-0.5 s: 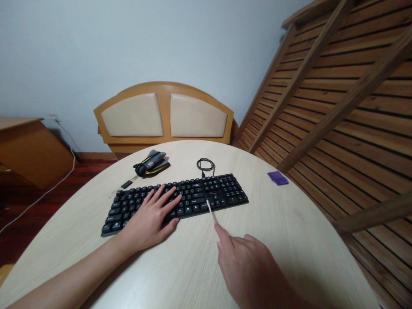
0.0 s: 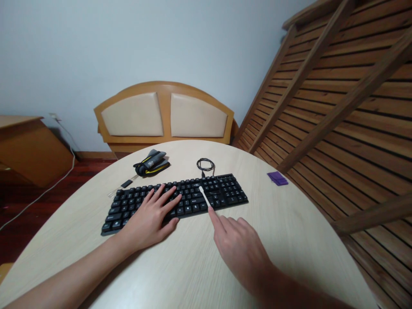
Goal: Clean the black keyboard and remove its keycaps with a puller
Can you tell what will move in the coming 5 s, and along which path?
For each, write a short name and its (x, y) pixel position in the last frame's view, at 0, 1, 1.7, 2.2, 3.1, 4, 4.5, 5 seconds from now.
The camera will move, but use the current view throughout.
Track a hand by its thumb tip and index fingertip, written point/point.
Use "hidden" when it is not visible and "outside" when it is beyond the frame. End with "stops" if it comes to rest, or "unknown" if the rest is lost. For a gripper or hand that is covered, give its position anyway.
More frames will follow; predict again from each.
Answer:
black keyboard: (179, 200) hidden (179, 200) (180, 202) (183, 206) (185, 207) (187, 205) (188, 203)
white toothbrush: (210, 209) (211, 206) (217, 228) (209, 200) (211, 204) stops
right hand: (223, 226)/(210, 209) (223, 224)/(210, 208) (223, 246)/(210, 232) (220, 213)/(210, 199) (216, 213)/(209, 201) (214, 213)/(206, 201) stops

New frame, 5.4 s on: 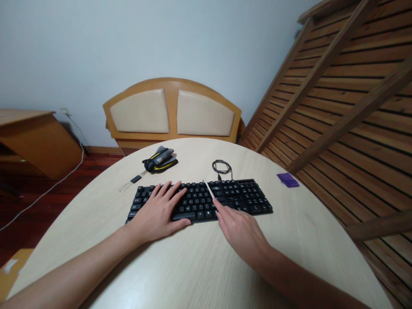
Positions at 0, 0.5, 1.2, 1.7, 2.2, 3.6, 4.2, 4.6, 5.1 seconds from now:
white toothbrush: (216, 202) (214, 200) (215, 200) (212, 199) (211, 203) (220, 210) (224, 210) (224, 209) (227, 214)
right hand: (221, 213)/(214, 200) (219, 212)/(213, 199) (220, 211)/(212, 198) (218, 212)/(210, 198) (217, 213)/(208, 200) (230, 219)/(218, 210) (235, 221)/(223, 211) (234, 220)/(224, 211) (239, 228)/(231, 220)

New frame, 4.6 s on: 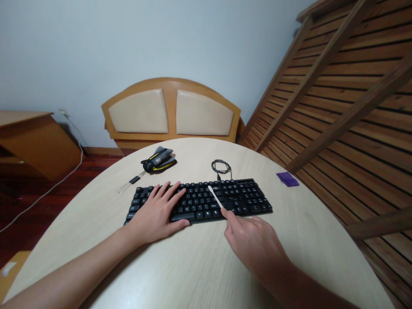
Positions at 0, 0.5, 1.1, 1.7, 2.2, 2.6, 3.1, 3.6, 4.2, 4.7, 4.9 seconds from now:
white toothbrush: (223, 209) (226, 215) (228, 218) (226, 220) (225, 222) (220, 216) (221, 216) (221, 217) (223, 220) (225, 223) (225, 225)
right hand: (233, 221)/(223, 211) (238, 228)/(230, 221) (240, 233)/(230, 224) (239, 236)/(228, 225) (240, 241)/(227, 230) (235, 236)/(220, 222) (232, 231)/(223, 219) (233, 232)/(224, 221) (234, 234)/(223, 223) (238, 242)/(226, 230) (241, 245)/(226, 231)

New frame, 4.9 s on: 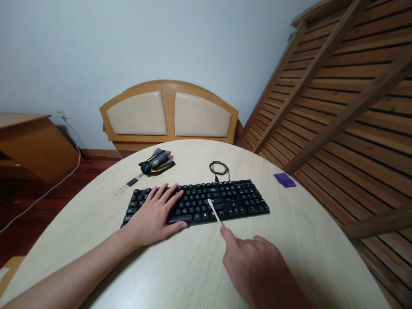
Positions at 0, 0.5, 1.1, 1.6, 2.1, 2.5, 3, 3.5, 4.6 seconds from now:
white toothbrush: (222, 227) (218, 230) (223, 233) (228, 228) (229, 227) (228, 230) (213, 224) (210, 214) (204, 202)
left hand: (186, 224)/(183, 192) (186, 224)/(183, 192) (188, 218)/(182, 189) (188, 216)/(182, 188) (188, 216)/(182, 188) (188, 216)/(182, 188) (188, 216)/(182, 189) (187, 216)/(182, 188) (182, 218)/(176, 186)
right hand: (238, 247)/(223, 233) (230, 253)/(219, 240) (236, 253)/(225, 252) (240, 248)/(231, 244) (238, 245)/(231, 244) (239, 251)/(227, 243) (227, 247)/(213, 234) (223, 234)/(211, 220) (212, 215)/(204, 202)

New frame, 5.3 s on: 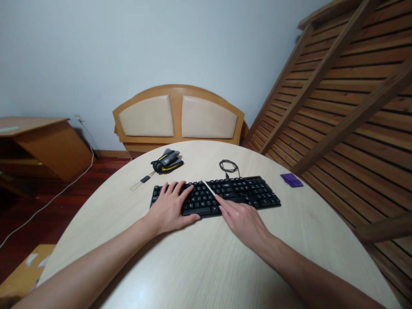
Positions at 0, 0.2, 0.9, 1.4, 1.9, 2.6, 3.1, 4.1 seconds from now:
white toothbrush: (217, 197) (216, 198) (216, 196) (218, 203) (221, 206) (224, 206) (219, 207) (218, 211)
right hand: (222, 208)/(215, 195) (222, 207)/(215, 194) (221, 206)/(215, 195) (225, 214)/(217, 203) (230, 217)/(220, 207) (233, 216)/(223, 207) (229, 219)/(219, 210) (224, 223)/(216, 213)

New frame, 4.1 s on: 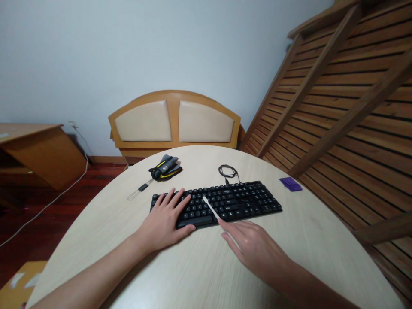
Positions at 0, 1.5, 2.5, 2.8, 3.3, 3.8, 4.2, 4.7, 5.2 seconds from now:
black keyboard: (215, 206) (215, 205) (215, 205) (215, 205) (215, 206) (216, 206) (223, 207) (224, 207) (227, 210)
white toothbrush: (220, 220) (230, 236) (229, 240) (228, 248) (232, 244) (233, 242) (228, 240) (225, 231) (223, 218)
right hand: (227, 232)/(218, 222) (233, 242)/(230, 248) (233, 244)/(229, 253) (232, 251)/(230, 263) (233, 248)/(238, 265) (233, 248)/(237, 265) (229, 244)/(231, 257) (227, 234)/(225, 242) (224, 224)/(221, 226)

